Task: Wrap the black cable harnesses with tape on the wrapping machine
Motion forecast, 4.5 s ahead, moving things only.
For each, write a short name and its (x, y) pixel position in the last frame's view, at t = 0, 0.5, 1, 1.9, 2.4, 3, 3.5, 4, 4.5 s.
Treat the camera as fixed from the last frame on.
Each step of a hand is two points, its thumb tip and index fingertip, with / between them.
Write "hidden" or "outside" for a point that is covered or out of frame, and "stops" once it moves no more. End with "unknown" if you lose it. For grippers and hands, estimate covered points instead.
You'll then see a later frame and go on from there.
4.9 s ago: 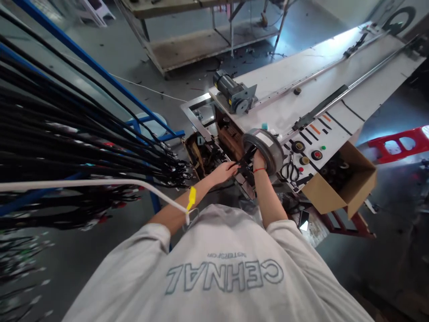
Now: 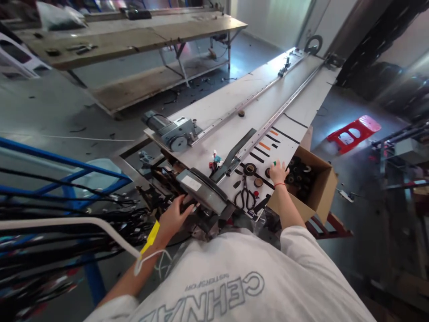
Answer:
black cable harness with coloured connectors: (188, 202) hidden hidden (178, 221) (180, 220) (176, 226) (181, 221) stops
right hand: (271, 165)/(274, 160) (273, 169)/(277, 164) (239, 202)/(237, 192) (259, 188)/(275, 190) stops

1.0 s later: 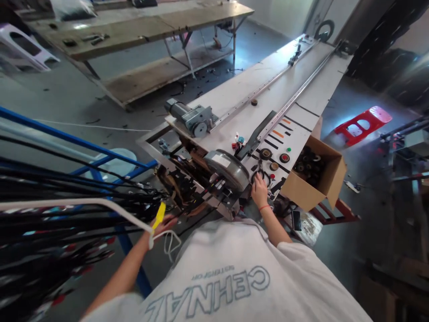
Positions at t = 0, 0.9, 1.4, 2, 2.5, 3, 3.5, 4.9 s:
black cable harness with coloured connectors: hidden (207, 194) (208, 195) (205, 199) (208, 195) (208, 197) (206, 198) (202, 203)
right hand: (257, 182)/(254, 174) (275, 170)/(290, 173) stops

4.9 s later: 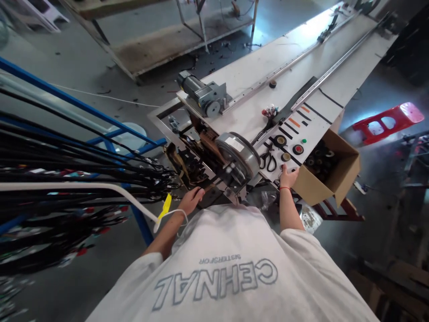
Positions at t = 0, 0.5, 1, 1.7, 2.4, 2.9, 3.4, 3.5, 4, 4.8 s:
black cable harness with coloured connectors: (209, 187) (221, 175) (210, 187) (211, 189) (218, 180) (218, 172) (224, 168) (227, 168) (221, 162) (218, 171)
black scissors: (268, 158) (268, 158) (268, 158) (268, 158) (268, 158) (268, 158) (268, 158) (268, 158) (272, 169) (272, 179)
left hand: (203, 190)/(202, 197) (216, 177)/(215, 184) (213, 197)/(207, 202) (206, 197)/(203, 204) (218, 181)/(216, 187) (214, 168)/(218, 175) (232, 162)/(229, 168) (235, 167)/(229, 167) (222, 153)/(217, 150) (221, 164)/(227, 173)
right hand: (285, 165)/(298, 168) (285, 165)/(298, 169) (285, 165)/(297, 169) (284, 165)/(297, 169) (284, 165)/(296, 169) (278, 148)/(286, 143) unknown

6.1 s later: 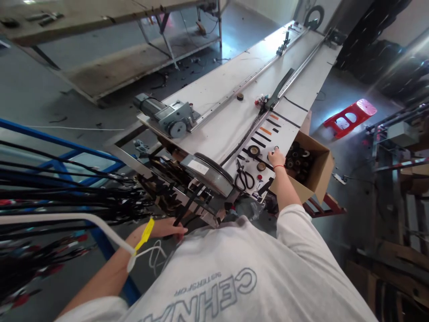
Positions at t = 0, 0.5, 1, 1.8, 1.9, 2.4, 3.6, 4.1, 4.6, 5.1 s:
black cable harness with coloured connectors: (184, 213) (195, 204) (186, 191) (191, 193) (191, 193) (189, 204) (187, 202) (180, 213) (183, 209) (190, 196)
left hand: (191, 229)/(179, 238) (195, 209)/(196, 205) (182, 191)/(187, 197) (193, 193)/(193, 200) (194, 194)/(196, 199) (186, 214)/(187, 216) (189, 211)/(187, 214) (177, 230)/(177, 240) (185, 216)/(177, 208) (192, 201)/(189, 195)
right hand: (270, 153)/(276, 148) (271, 150)/(275, 147) (197, 192)/(197, 184) (196, 187)/(194, 181) (193, 187)/(189, 178) (257, 169)/(264, 168) (263, 171)/(275, 174) stops

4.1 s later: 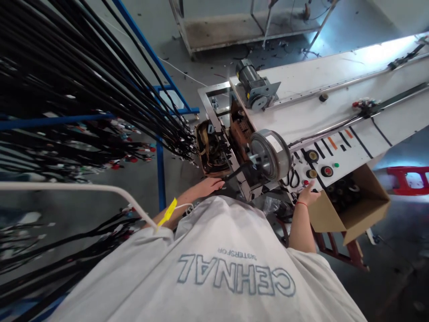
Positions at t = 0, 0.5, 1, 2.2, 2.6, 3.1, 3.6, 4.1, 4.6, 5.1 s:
black cable harness with coloured connectors: (232, 174) (234, 173) (240, 166) (240, 168) (242, 167) (229, 172) (238, 167) (244, 165) (230, 174) (230, 173)
left hand: (227, 185)/(220, 192) (234, 179)/(230, 169) (241, 170)/(240, 164) (238, 169)/(237, 172) (240, 172)/(237, 172) (220, 178)/(217, 179) (236, 170)/(235, 173) (244, 171)/(240, 172) (219, 184)/(216, 186) (218, 182)/(220, 184)

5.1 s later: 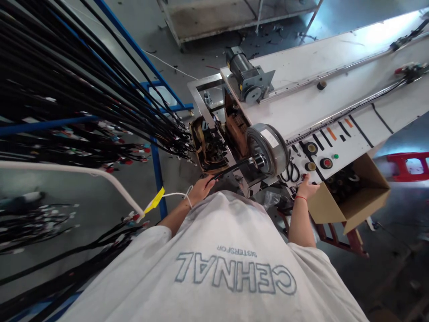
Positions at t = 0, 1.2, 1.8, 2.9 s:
black cable harness with coloured connectors: (227, 171) (246, 162) (240, 164) (253, 158)
left hand: (215, 180)/(217, 182) (245, 161)/(244, 170) (235, 166)/(236, 169) (258, 164)/(248, 164)
right hand: (308, 175)/(316, 182) (309, 174)/(317, 183) (307, 174)/(316, 183) (288, 154)/(281, 158)

